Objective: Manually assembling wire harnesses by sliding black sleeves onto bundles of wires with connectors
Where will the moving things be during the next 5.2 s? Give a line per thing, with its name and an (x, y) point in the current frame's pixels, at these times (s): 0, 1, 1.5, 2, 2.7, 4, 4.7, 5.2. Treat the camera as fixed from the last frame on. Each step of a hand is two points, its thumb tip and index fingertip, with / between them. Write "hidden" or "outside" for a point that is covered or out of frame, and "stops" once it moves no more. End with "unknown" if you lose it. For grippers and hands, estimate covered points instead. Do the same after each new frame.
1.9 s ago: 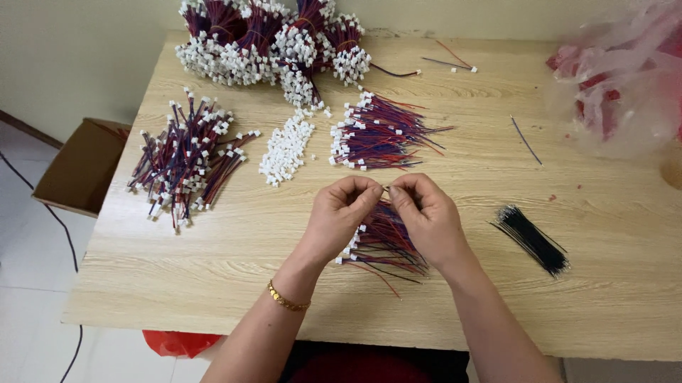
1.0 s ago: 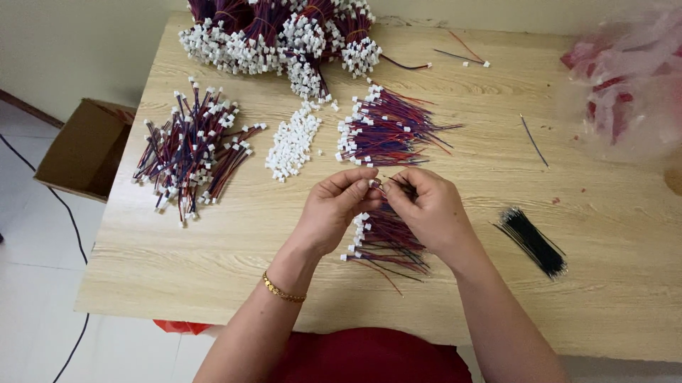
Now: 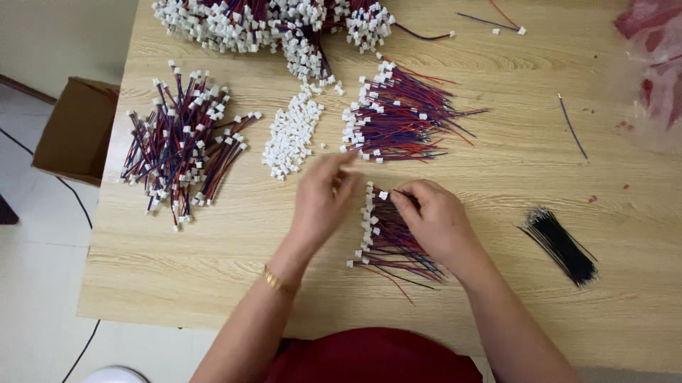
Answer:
red-blue wire with white connector: hidden hidden hidden hidden hidden (395, 166) (395, 184) (398, 185)
left hand: (355, 177)/(356, 158) (384, 190)/(387, 177) (390, 190)/(395, 188) (380, 186)/(389, 174) (389, 192)/(393, 182) (369, 167)/(378, 161) (373, 176)/(387, 172) (378, 176)/(390, 173)
right hand: (396, 196)/(397, 194) (402, 193)/(404, 194) (409, 196)/(407, 192) (410, 196)/(411, 194) (404, 196)/(409, 196) (419, 186)/(417, 180) (408, 189)/(411, 188) (411, 191)/(414, 192)

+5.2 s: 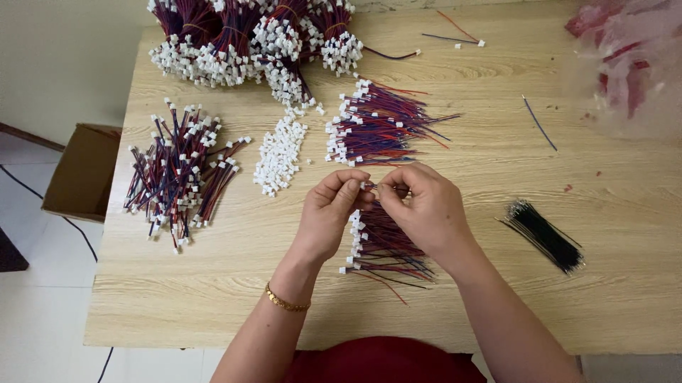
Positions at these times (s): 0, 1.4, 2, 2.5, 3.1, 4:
bunch of black wires: hidden hidden (543, 210) (579, 203) outside hidden
left hand: (354, 181)/(366, 176) (378, 208)/(376, 191) (386, 274)/(384, 216) (514, 277)/(547, 219) (541, 278)/(553, 215) (418, 207)/(407, 149)
right hand: (382, 189)/(385, 190) (528, 233)/(558, 212) (545, 211)/(548, 220) (572, 205)/(572, 202) outside (414, 218)/(409, 216)

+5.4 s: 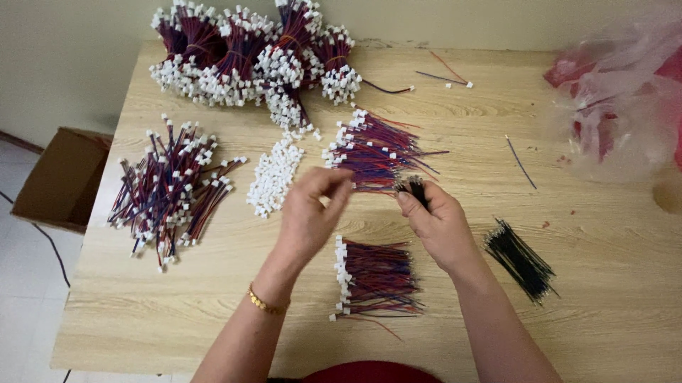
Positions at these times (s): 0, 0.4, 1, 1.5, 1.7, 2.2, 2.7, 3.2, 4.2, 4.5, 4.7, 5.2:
bunch of black wires: (416, 193) (399, 217) (406, 218) (396, 221) (396, 220) (395, 219) (474, 187) (445, 193) (401, 218) (407, 220) (400, 218) (396, 216)
red-blue wire with white connector: (368, 191) (376, 216) (375, 219) (376, 218) (375, 219) (376, 236) hidden hidden hidden hidden hidden hidden
red-blue wire with white connector: hidden hidden hidden hidden hidden hidden hidden (414, 161) (376, 220) (370, 213) (370, 216) (368, 220)
left hand: (348, 182)/(352, 175) (371, 215)/(374, 212) (362, 220)/(367, 207) (358, 216)/(368, 207) (360, 217)/(369, 209) (361, 232)/(368, 224) (377, 191)/(378, 186) (397, 160)/(397, 154) (365, 216)/(367, 213) (358, 216)/(362, 203) (355, 217)/(363, 207) (357, 222)/(359, 210)
right hand: (401, 192)/(404, 206) (384, 218)/(382, 216) (394, 216)/(396, 209) (380, 222)/(385, 215) (382, 226)/(388, 216) (385, 230)/(384, 232) (471, 185)/(456, 192) (442, 193)/(431, 197) (382, 219)/(384, 222) (390, 215)/(391, 215) (386, 214)/(385, 209) (383, 213)/(392, 205)

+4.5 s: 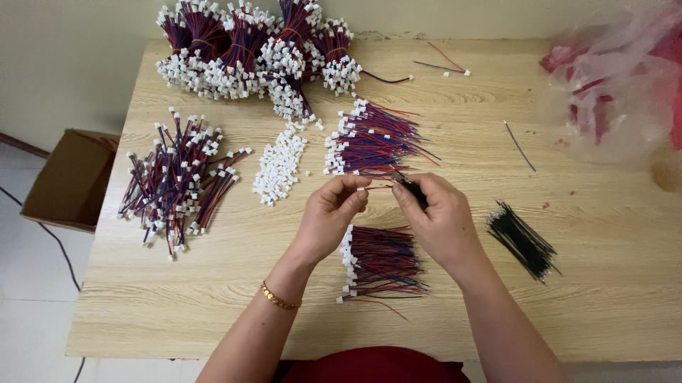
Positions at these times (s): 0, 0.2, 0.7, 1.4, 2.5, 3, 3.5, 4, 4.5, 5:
bunch of black wires: (412, 191) (406, 190) (402, 187) (392, 195) (451, 162) (462, 164) (472, 176) (416, 183) (398, 196) (405, 197)
red-blue wire with white connector: hidden hidden hidden hidden (417, 145) (421, 150) (422, 146) (394, 190) (374, 196) (373, 195)
left hand: (365, 194)/(368, 182) (362, 195)/(369, 186) (364, 200)/(366, 189) (359, 196)/(363, 187) (386, 138)/(386, 134) (394, 139)/(391, 137) (396, 137)/(393, 137) (380, 175)/(387, 166) (364, 188)/(366, 181) (359, 195)/(362, 182)
right hand: (397, 187)/(397, 188) (393, 186)/(391, 182) (390, 185)/(398, 177) (380, 199)/(383, 192) (446, 161)/(438, 171) (455, 162)/(445, 168) (464, 180)/(454, 177) (411, 183)/(405, 198) (381, 192)/(377, 192) (385, 195)/(389, 191)

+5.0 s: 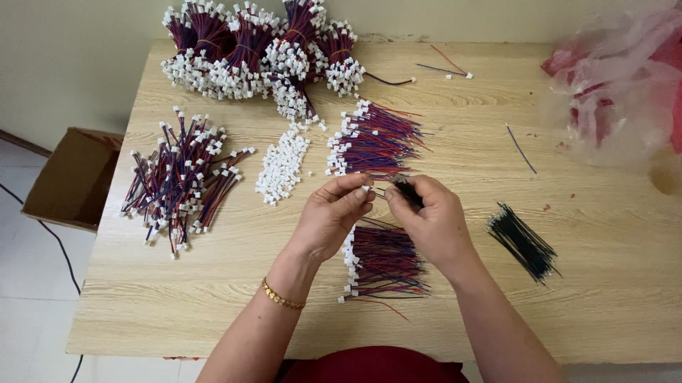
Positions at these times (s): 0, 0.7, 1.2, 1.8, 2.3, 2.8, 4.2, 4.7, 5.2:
red-blue wire with white connector: (376, 193) (375, 193) (376, 194) (376, 197) (377, 198) (375, 195) (373, 216) stops
left hand: (363, 193)/(365, 179) (362, 193)/(365, 179) (364, 196)/(367, 183) (364, 199)/(368, 191) (370, 200)/(370, 192) (367, 197)/(369, 190) (349, 178)/(350, 174) (348, 177)/(350, 171) (343, 170)/(350, 160)
right hand: (389, 192)/(393, 188) (383, 192)/(386, 191) (384, 195)/(392, 194) (379, 199)/(389, 194) (381, 199)/(385, 196) (375, 200)/(382, 197) (405, 190)/(404, 201) (403, 195)/(406, 204) (399, 198)/(403, 206)

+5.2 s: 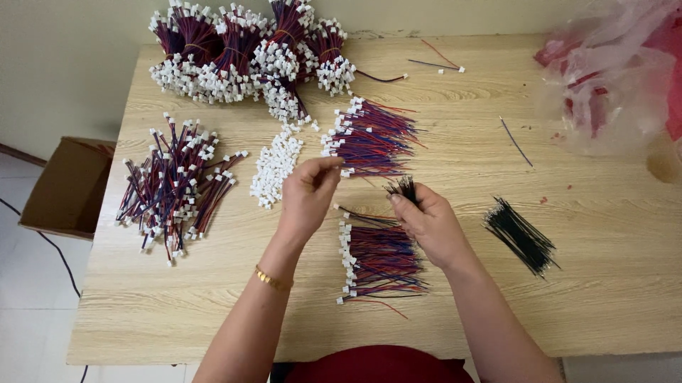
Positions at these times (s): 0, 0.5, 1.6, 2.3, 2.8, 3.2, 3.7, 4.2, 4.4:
bunch of black wires: (405, 194) (403, 200) (409, 196) (402, 199) (404, 190) (437, 173) (416, 190) (420, 196) (419, 199)
red-blue wire with white connector: (362, 177) (382, 200) (379, 197) (381, 203) (379, 206) (377, 216) stops
left hand: (335, 171)/(342, 160) (375, 196)/(377, 192) (366, 196)/(371, 189) (373, 202)/(377, 194) (361, 203)/(366, 196) (357, 179)/(352, 171) (359, 174)/(353, 169) (353, 159)/(356, 155) (359, 181)/(364, 171)
right hand: (393, 197)/(397, 205) (388, 201)/(386, 205) (390, 201)/(392, 198) (385, 203)/(390, 199) (392, 193)/(386, 206) (434, 172)/(421, 181) (409, 190)/(408, 201) (409, 199)/(408, 204) (402, 199)/(404, 199)

